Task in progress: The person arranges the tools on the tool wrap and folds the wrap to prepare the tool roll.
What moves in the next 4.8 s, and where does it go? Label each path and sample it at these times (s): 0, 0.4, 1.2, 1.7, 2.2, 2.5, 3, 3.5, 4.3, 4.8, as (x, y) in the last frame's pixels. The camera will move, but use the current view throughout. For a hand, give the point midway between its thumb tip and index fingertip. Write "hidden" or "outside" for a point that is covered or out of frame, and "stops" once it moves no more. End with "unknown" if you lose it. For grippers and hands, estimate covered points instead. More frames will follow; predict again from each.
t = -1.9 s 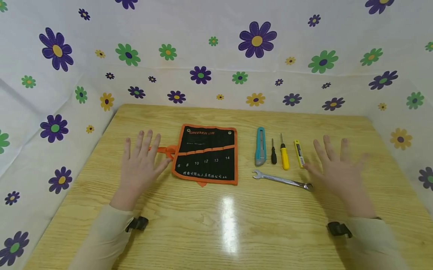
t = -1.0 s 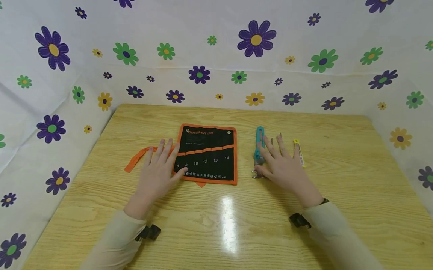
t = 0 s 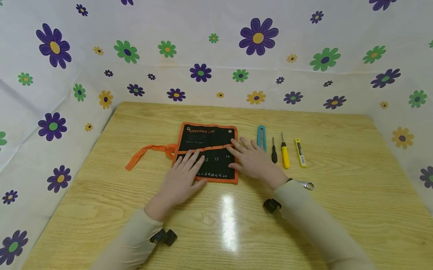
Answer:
right hand: (228, 155) (228, 157) (227, 160) (225, 166) (221, 174) (218, 179) (213, 184) (206, 188) (202, 191) (203, 190)

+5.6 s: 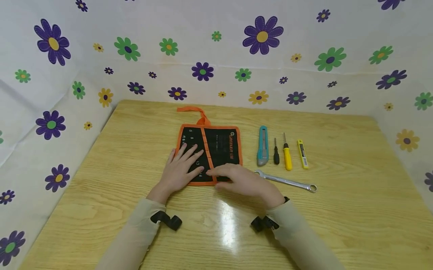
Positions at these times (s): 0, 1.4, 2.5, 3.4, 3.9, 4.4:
teal utility knife: (262, 146) (263, 145) (259, 142) (261, 131) (244, 147) (240, 159)
right hand: (213, 178) (258, 152) (266, 148) (271, 134) (259, 145) (254, 151)

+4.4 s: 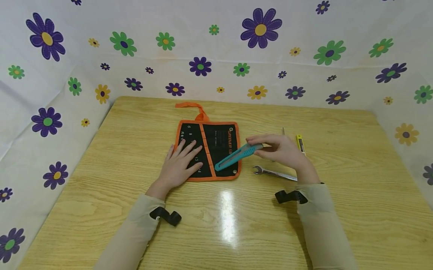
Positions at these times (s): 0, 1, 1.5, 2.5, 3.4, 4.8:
teal utility knife: (239, 155) (234, 162) (229, 166) (220, 169) stops
right hand: (253, 147) (245, 159) (240, 164) (234, 167) (222, 169) (240, 152)

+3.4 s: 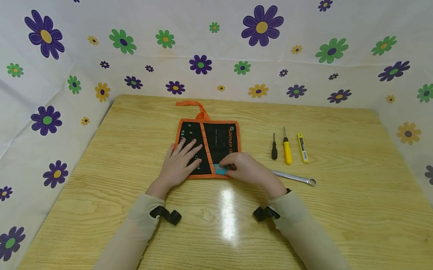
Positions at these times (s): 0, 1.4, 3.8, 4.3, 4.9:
yellow-handled screwdriver: (287, 147) (287, 147) (272, 138) (258, 140) (246, 148)
right hand: (223, 168) (241, 151) (274, 140) (261, 142) (250, 148)

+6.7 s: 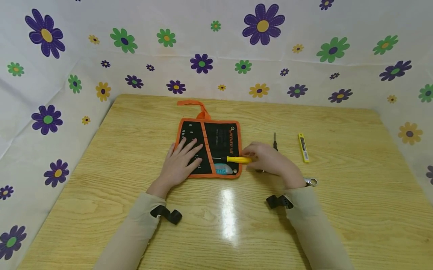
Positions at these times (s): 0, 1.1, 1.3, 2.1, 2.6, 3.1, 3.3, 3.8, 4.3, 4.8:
yellow-handled screwdriver: (231, 159) (223, 156) (222, 156) (218, 156) (216, 156) stops
right hand: (243, 161) (237, 155) (236, 157) (230, 155) (226, 156) (215, 156) (213, 156) (224, 158) (257, 166) (282, 173)

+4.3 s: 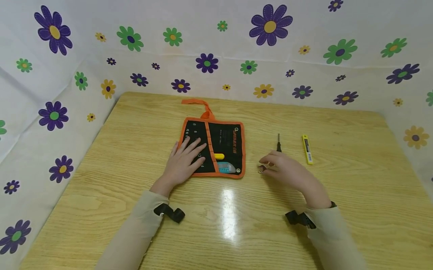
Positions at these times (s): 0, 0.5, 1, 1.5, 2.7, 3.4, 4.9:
silver combination wrench: (262, 169) (262, 169) (284, 175) (281, 174) (278, 164) (260, 146) (238, 138)
right hand: (261, 167) (285, 175) (282, 175) (281, 175) (278, 167) (259, 144) (241, 135)

